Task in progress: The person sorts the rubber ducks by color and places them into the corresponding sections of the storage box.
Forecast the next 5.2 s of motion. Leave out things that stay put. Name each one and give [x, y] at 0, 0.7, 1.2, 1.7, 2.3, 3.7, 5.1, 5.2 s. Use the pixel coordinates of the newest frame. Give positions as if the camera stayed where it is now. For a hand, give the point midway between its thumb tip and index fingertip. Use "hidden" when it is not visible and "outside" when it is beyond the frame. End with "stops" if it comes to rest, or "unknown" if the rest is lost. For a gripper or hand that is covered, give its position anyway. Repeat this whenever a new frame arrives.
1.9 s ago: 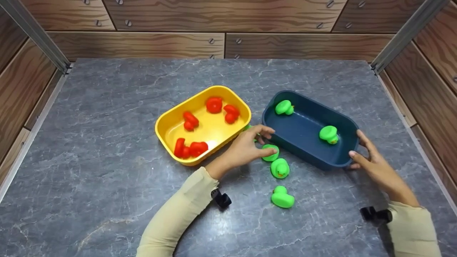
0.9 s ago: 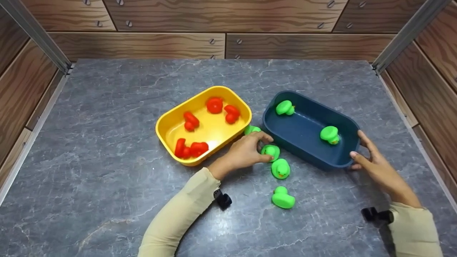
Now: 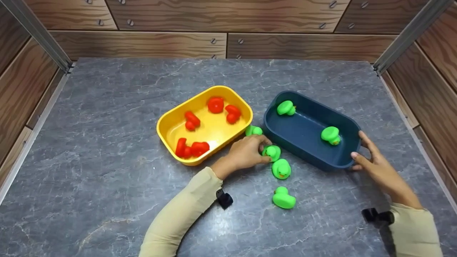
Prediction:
green rubber duck: [271, 153] [271, 153] [274, 153] [278, 152] [280, 146] [292, 127] [288, 136] [288, 136]
left hand: [276, 155] [276, 156] [278, 156] [282, 155] [284, 150] [295, 131] [298, 132] [298, 133]

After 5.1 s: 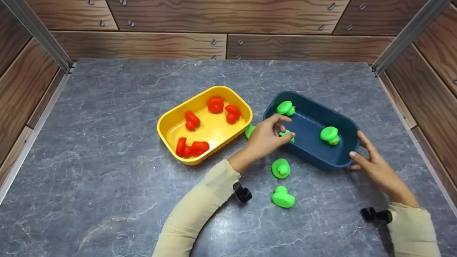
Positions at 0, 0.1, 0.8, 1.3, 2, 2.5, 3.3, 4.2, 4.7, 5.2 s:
left hand: [297, 132] [297, 132] [299, 151] [295, 161] [287, 165] [286, 167] [286, 172] [284, 172] stops

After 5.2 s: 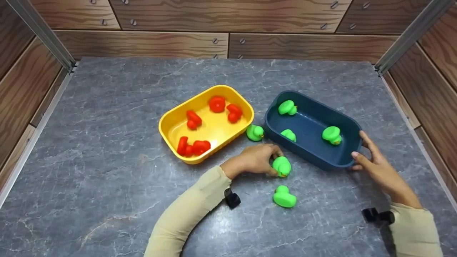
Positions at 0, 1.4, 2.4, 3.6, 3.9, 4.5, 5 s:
green rubber duck: [282, 166] [284, 167] [286, 169] [283, 171] [285, 175] stops
left hand: [284, 168] [286, 166] [290, 171] [287, 174] [289, 173] [286, 173] [286, 178]

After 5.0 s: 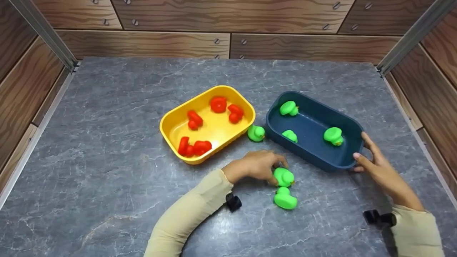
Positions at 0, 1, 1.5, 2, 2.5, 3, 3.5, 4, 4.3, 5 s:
green rubber duck: [283, 177] [284, 171] [291, 164] [295, 151] [301, 137] [309, 133] [314, 133] [317, 134] [318, 133] [332, 158]
left hand: [287, 179] [287, 175] [294, 169] [300, 156] [307, 142] [312, 137] [317, 137] [321, 138] [322, 137] [311, 162]

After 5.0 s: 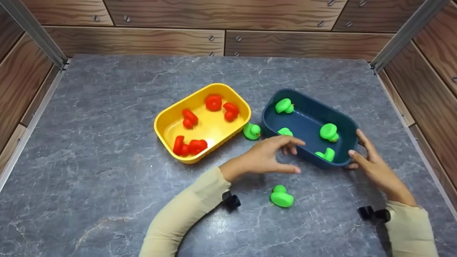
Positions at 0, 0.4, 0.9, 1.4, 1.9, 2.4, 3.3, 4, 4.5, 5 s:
green rubber duck: [281, 197] [281, 197] [281, 197] [281, 197] [281, 197] [282, 198] [289, 190] [299, 164] [302, 144] [308, 135]
left hand: [306, 160] [295, 179] [287, 191] [285, 196] [283, 196] [282, 196] [288, 190] [296, 166] [300, 148] [306, 140]

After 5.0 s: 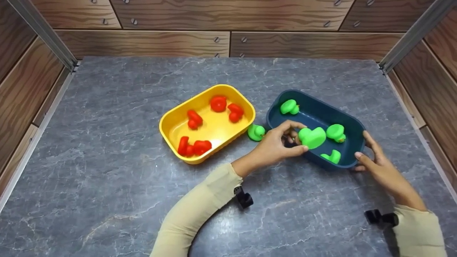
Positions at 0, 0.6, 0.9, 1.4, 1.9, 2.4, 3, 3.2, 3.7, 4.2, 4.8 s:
green rubber duck: [312, 137] [310, 120] [307, 117] [308, 118] [311, 126] stops
left hand: [311, 142] [309, 125] [307, 122] [307, 122] [305, 116] [294, 118] [280, 120] [276, 123] [271, 128] [270, 132] [268, 137]

